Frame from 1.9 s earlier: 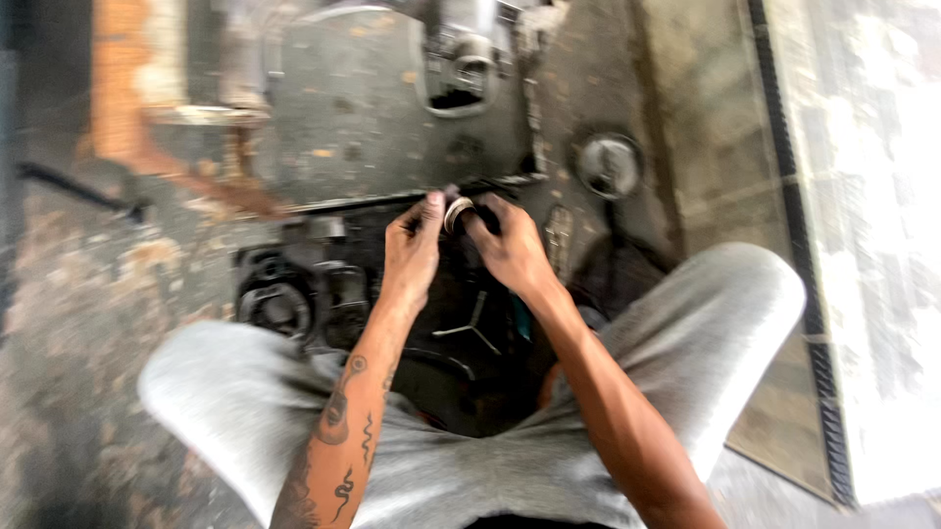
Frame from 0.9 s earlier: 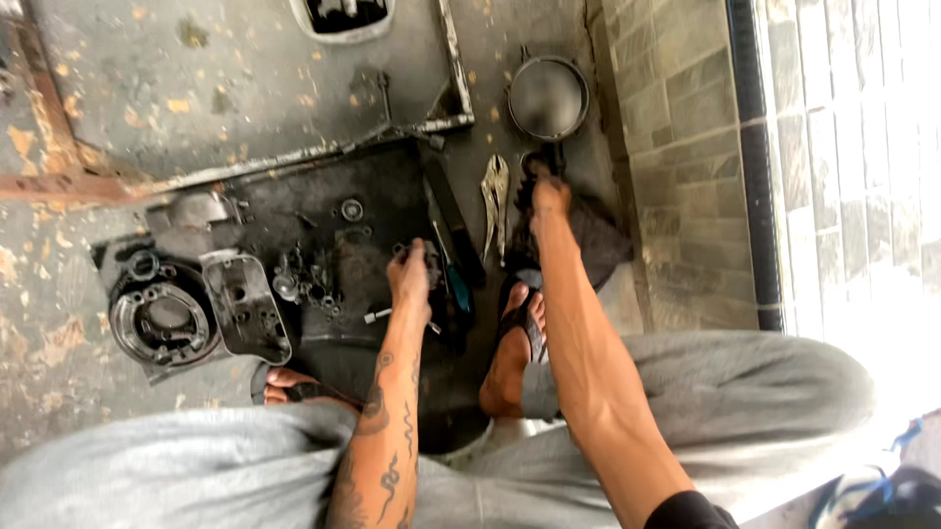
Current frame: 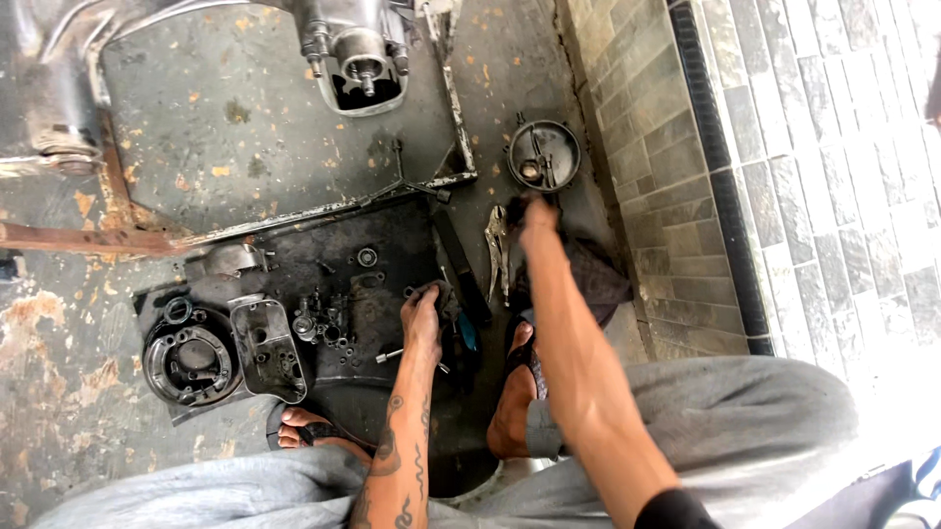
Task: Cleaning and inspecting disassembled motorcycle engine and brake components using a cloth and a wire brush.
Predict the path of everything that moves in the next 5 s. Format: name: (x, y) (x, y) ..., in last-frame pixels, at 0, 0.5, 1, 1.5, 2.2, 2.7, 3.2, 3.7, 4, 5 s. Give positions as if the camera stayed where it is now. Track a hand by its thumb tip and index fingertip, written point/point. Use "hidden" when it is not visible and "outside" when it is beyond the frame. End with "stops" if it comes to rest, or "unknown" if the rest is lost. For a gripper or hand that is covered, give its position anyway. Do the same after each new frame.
grey cleaning cloth: (440, 300) (367, 320) (360, 350) (353, 383) (336, 313) (336, 313) (336, 313) (336, 313) (363, 304) (303, 266)
round silver metal cap: (366, 257) (366, 257) (366, 257) (366, 257) (373, 248) (371, 307) (365, 310) (363, 310) (354, 332) (322, 243)
left hand: (442, 284)/(442, 283) (394, 312)/(390, 314) (352, 388)/(352, 389) (375, 355)/(375, 352) (380, 337)/(378, 339) (363, 311)/(365, 308) (365, 310)/(361, 307) (364, 307)/(359, 306) (350, 330)/(342, 331) (317, 239)/(322, 238)
right hand: (521, 193)/(525, 200) (404, 330)/(402, 319) (440, 283)/(445, 280) (367, 346)/(371, 339) (383, 256)/(393, 230) (377, 307)/(378, 301) (370, 308)/(372, 301) (370, 299)/(372, 295) (387, 324)/(392, 299) (321, 227)/(336, 226)

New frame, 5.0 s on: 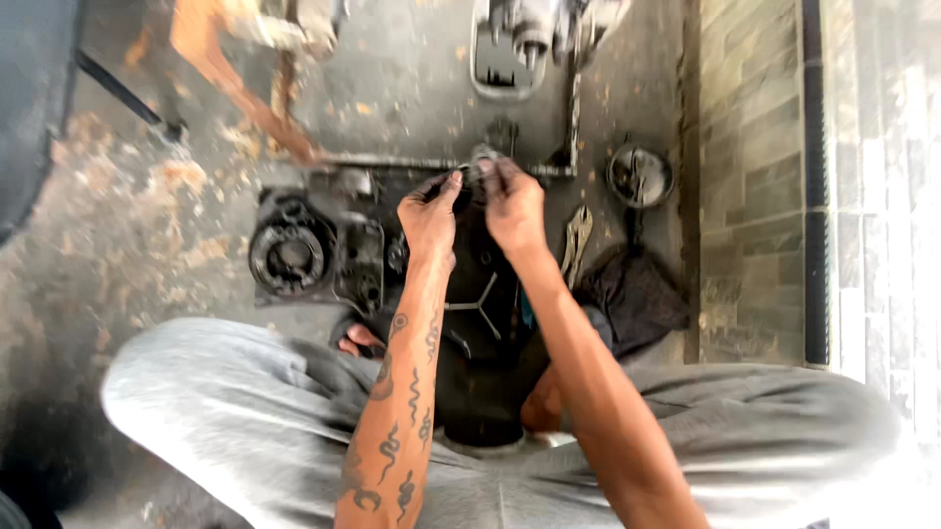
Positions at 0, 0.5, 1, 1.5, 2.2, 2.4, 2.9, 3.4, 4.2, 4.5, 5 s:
grey cleaning cloth: (484, 166) (491, 211) (492, 203) (493, 198) (490, 203) (486, 204) (488, 196) (490, 196) (502, 199) (509, 195) (512, 191)
round silver metal cap: (466, 175) (452, 182) (460, 180) (466, 175) (464, 167) (463, 166) (466, 167) (467, 172) (489, 175) (492, 180) (477, 181)
left hand: (461, 172)/(460, 176) (453, 189)/(448, 184) (459, 185)/(453, 182) (461, 184)/(453, 186) (461, 179)/(453, 179) (460, 179)/(452, 178) (463, 177)/(453, 175) (462, 180)/(454, 175) (491, 185)/(486, 179) (487, 187)/(484, 182) (468, 181)/(464, 180)
right hand: (476, 159)/(481, 165) (495, 205)/(494, 192) (500, 197)/(494, 184) (477, 200)/(482, 179) (470, 205)/(473, 173) (466, 209)/(473, 173) (474, 201)/(477, 172) (488, 192)/(482, 175) (511, 177)/(498, 189) (500, 189)/(495, 184) (506, 193)/(511, 167)

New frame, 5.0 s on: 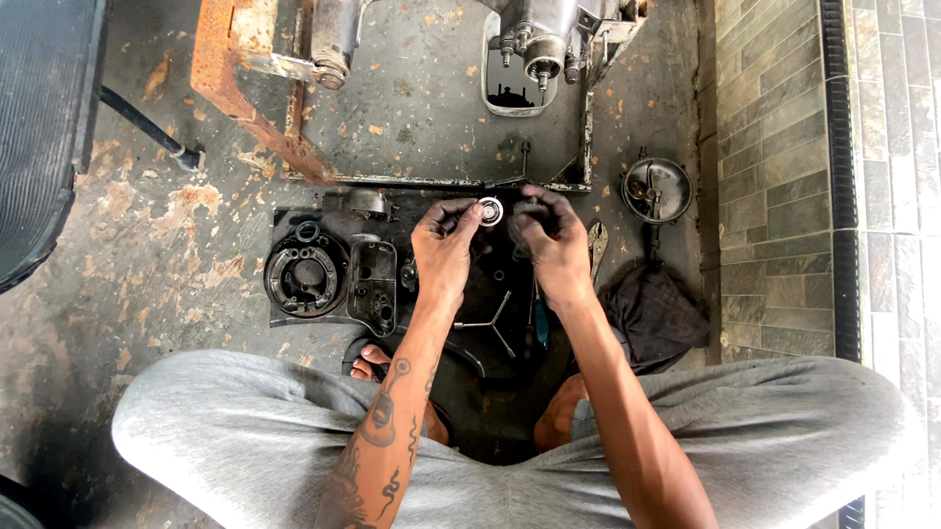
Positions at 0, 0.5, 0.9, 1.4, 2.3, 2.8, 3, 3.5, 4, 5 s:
grey cleaning cloth: (526, 225) (520, 221) (521, 221) (521, 220) (515, 237) (524, 227) (522, 242) (523, 240) (511, 248) (514, 220)
round silver metal cap: (490, 212) (498, 208) (498, 209) (497, 211) (502, 216) (496, 214) (504, 226) (502, 231) (501, 204) (495, 221)
left hand: (481, 207)/(476, 206) (493, 212)/(492, 208) (492, 215)/(494, 210) (491, 215)/(492, 211) (493, 216)/(494, 212) (488, 217)/(489, 212) (491, 220)/(494, 215) (487, 222)/(492, 217) (495, 212)/(487, 193) (493, 223)/(499, 214)
right hand: (520, 218)/(525, 192) (503, 216)/(506, 212) (508, 217)/(508, 224) (508, 219)/(507, 231) (514, 210)/(506, 225) (503, 215)/(507, 211) (529, 207)/(520, 211) (525, 207)/(514, 210) (504, 214)/(497, 216) (510, 217)/(511, 223)

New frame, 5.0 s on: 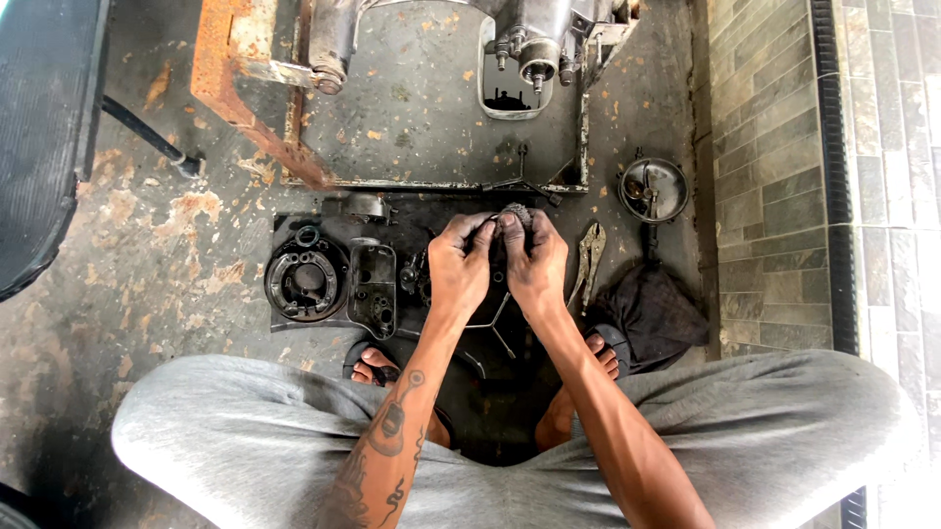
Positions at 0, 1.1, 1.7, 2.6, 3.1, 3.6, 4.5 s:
grey cleaning cloth: (513, 219) (512, 230) (515, 223) (512, 229) (523, 236) (529, 227) (529, 242)
left hand: (492, 222)/(498, 213) (476, 215)/(483, 203) (492, 227)/(499, 226) (478, 209)/(484, 195) (485, 210)/(495, 187) (493, 212)/(490, 186) (485, 211)/(490, 184)
right hand: (509, 216)/(510, 222) (508, 224)/(504, 194) (505, 230)/(505, 215) (499, 229)/(498, 209) (510, 227)/(514, 212) (518, 224)/(522, 198) (510, 222)/(510, 215)

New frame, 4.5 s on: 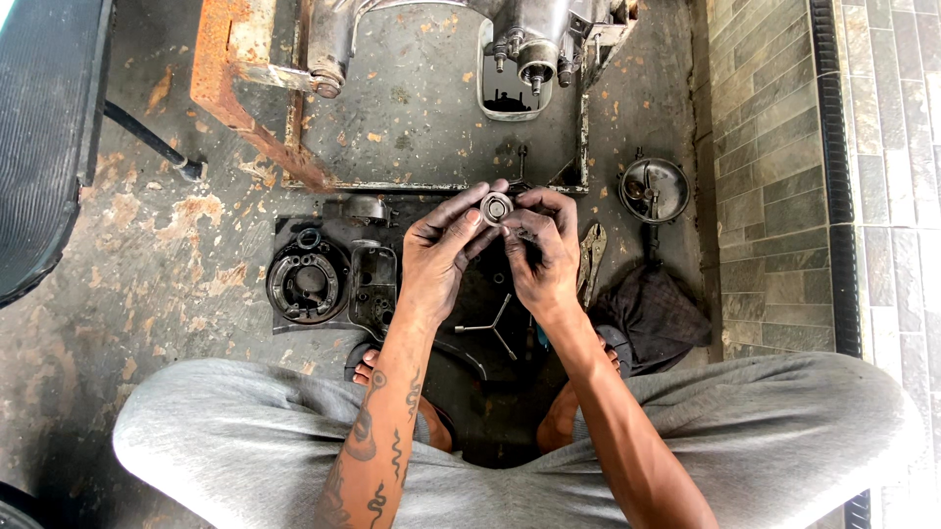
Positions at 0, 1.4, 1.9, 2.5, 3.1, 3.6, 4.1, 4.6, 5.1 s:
grey cleaning cloth: (526, 244) (512, 234) (492, 223) (528, 213) (507, 216) (522, 211) (508, 235) (477, 212) (469, 220)
round silver metal cap: (496, 207) (490, 213) (481, 211) (471, 208) (495, 232) (477, 219) (490, 222) (500, 222) (490, 237)
left hand: (482, 214)/(486, 186) (484, 215)/(483, 209) (478, 223)/(482, 221) (464, 209)/(465, 212) (488, 224)/(493, 226) (467, 218)/(466, 216) (484, 223)/(480, 218) (481, 219)/(474, 210) (489, 231)/(467, 232)
right hand: (507, 224)/(507, 217) (492, 230)/(507, 205) (487, 230)/(493, 200) (540, 219)/(539, 194) (502, 224)/(508, 219) (518, 207)/(531, 202) (495, 230)/(498, 217) (502, 219)/(507, 223) (494, 235)/(500, 236)

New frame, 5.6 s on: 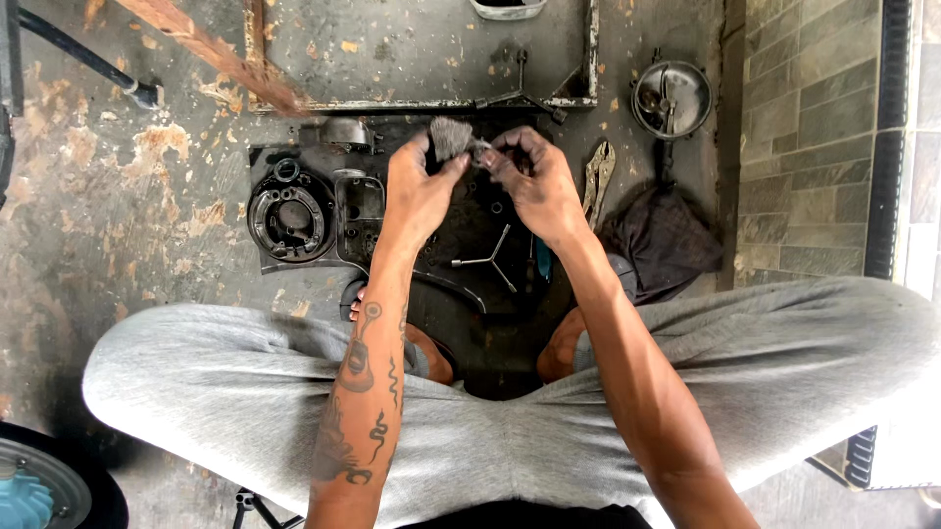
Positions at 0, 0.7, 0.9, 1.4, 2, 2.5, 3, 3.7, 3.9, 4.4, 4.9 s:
grey cleaning cloth: (450, 140) (573, 120) (584, 127) (556, 163) (470, 243) (454, 271) (450, 278) (462, 263) (453, 220) (457, 223) (594, 172)
round silver metal cap: (481, 148) (621, 131) (650, 117) (650, 100) (650, 100) (650, 100) (650, 100) (650, 100) (650, 100) hidden hidden
small dark metal ring: (497, 207) (497, 207) (497, 207) (497, 207) (497, 207) (497, 207) (488, 218) (476, 233) (473, 237) (492, 233) (624, 163)
left hand: (471, 150)/(468, 139) (598, 107)/(579, 121) (622, 110)/(587, 132) (585, 148)/(563, 165) (493, 240)/(484, 237) (434, 252)/(442, 260) (438, 249)/(434, 256) (450, 243)/(448, 249) (462, 238)/(445, 238) (484, 226)/(462, 223) (608, 147)/(579, 143)
right hand: (488, 151)/(492, 149) (628, 134)/(630, 139) (652, 123)/(652, 139) (655, 127)/(650, 136) (487, 229)/(486, 233) (505, 259)/(505, 257) (488, 229)/(492, 202) (479, 226)/(479, 219) (463, 250)/(464, 238) (480, 244)/(481, 227) (616, 170)/(612, 159)

